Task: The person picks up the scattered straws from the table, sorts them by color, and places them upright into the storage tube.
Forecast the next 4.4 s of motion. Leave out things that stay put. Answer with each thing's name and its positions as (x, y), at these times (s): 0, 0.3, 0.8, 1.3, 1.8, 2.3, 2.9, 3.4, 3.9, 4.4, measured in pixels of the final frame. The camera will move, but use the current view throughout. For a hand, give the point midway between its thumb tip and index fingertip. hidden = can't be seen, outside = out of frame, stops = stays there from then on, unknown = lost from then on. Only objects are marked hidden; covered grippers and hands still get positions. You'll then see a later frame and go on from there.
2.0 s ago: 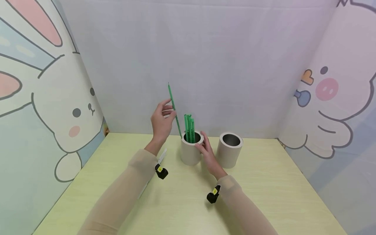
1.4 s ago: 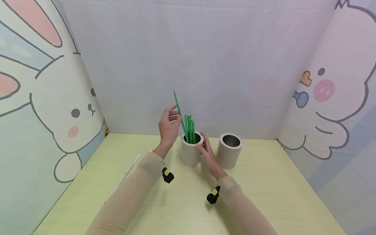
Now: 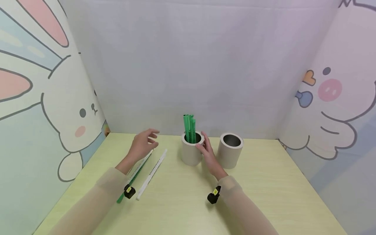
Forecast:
green wrapped straw: (134, 178) (134, 178) (134, 178) (135, 178) (138, 175) (148, 162) (162, 140) (175, 118) (180, 110) (184, 118)
left hand: (157, 139) (148, 156) (141, 170) (139, 171) (141, 167) (149, 153) (161, 133) (172, 111) (178, 105) (182, 113)

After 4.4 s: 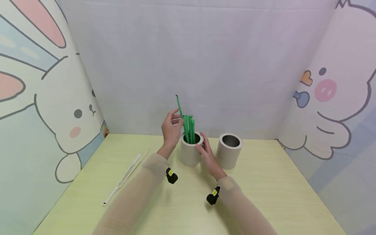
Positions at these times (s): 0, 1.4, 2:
left hand: (180, 114) (158, 131) (149, 142)

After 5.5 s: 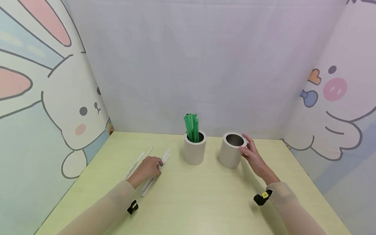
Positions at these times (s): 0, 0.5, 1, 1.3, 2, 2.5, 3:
white paper-wrapped straw: (156, 174) (158, 173) (163, 163) (169, 149) (194, 131) (215, 117) (226, 121)
left hand: (159, 172) (161, 170) (165, 155) (169, 145) (193, 126) (215, 113) (226, 115)

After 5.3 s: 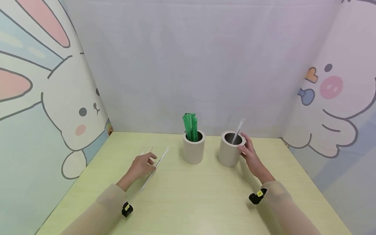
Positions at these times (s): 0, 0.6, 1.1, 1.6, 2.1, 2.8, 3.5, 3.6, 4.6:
white paper-wrapped straw: (155, 168) (154, 168) (155, 167) (154, 167) (157, 157) (174, 137) (204, 119) (207, 117) (224, 115)
left hand: (154, 165) (155, 167) (155, 165) (155, 164) (158, 152) (173, 133) (204, 115) (207, 114) (225, 112)

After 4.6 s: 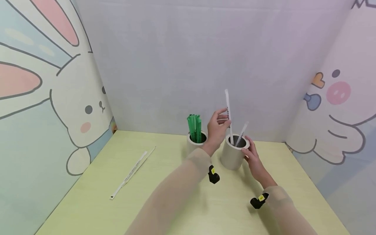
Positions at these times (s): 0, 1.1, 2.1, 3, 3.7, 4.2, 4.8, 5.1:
white paper-wrapped straw: (229, 117) (236, 133) stops
white paper-wrapped straw: (140, 167) (140, 167) (140, 167) (140, 167) (141, 166) (146, 160) (163, 143) (187, 133)
left hand: (230, 114) (215, 126) (153, 147) (144, 160) (143, 160) (147, 153) (162, 137) (187, 127)

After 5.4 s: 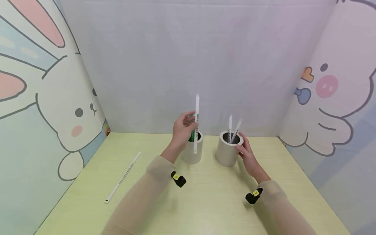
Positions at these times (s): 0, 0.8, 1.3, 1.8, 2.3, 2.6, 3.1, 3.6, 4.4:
white paper-wrapped straw: (196, 123) (222, 109) (225, 116) (228, 130) stops
left hand: (197, 118) (223, 105) (226, 112) (224, 122) (200, 123) (172, 130) (138, 151) (131, 163) (130, 167)

